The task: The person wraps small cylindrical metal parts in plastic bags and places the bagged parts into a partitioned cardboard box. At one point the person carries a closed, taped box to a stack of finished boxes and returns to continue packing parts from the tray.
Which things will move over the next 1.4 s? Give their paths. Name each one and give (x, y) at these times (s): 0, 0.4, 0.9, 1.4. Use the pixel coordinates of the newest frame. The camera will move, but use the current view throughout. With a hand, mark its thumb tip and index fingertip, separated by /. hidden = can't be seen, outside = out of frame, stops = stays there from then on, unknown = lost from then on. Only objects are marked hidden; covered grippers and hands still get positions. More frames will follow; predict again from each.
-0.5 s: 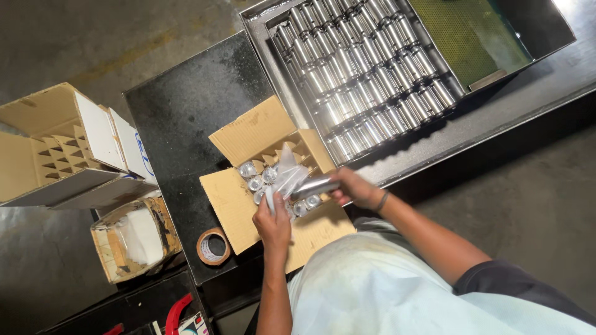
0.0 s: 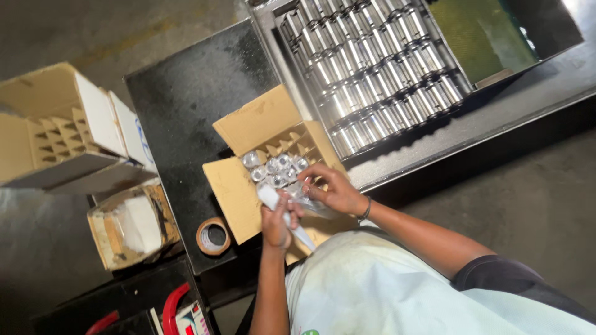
shiny metal cylinder: (315, 202) (306, 184) (288, 164) (299, 165)
single clear plastic bag: (307, 199) (294, 190) (287, 164) (299, 165)
bundle of whitish plastic bags: (285, 217) (270, 235) (275, 231) (288, 190)
left hand: (287, 193)/(292, 194) (259, 211)/(267, 219) (272, 212)/(269, 202) (299, 186)/(302, 189)
right hand: (307, 191)/(301, 178) (307, 192)/(298, 177) (287, 171)/(282, 162) (306, 193)/(302, 178)

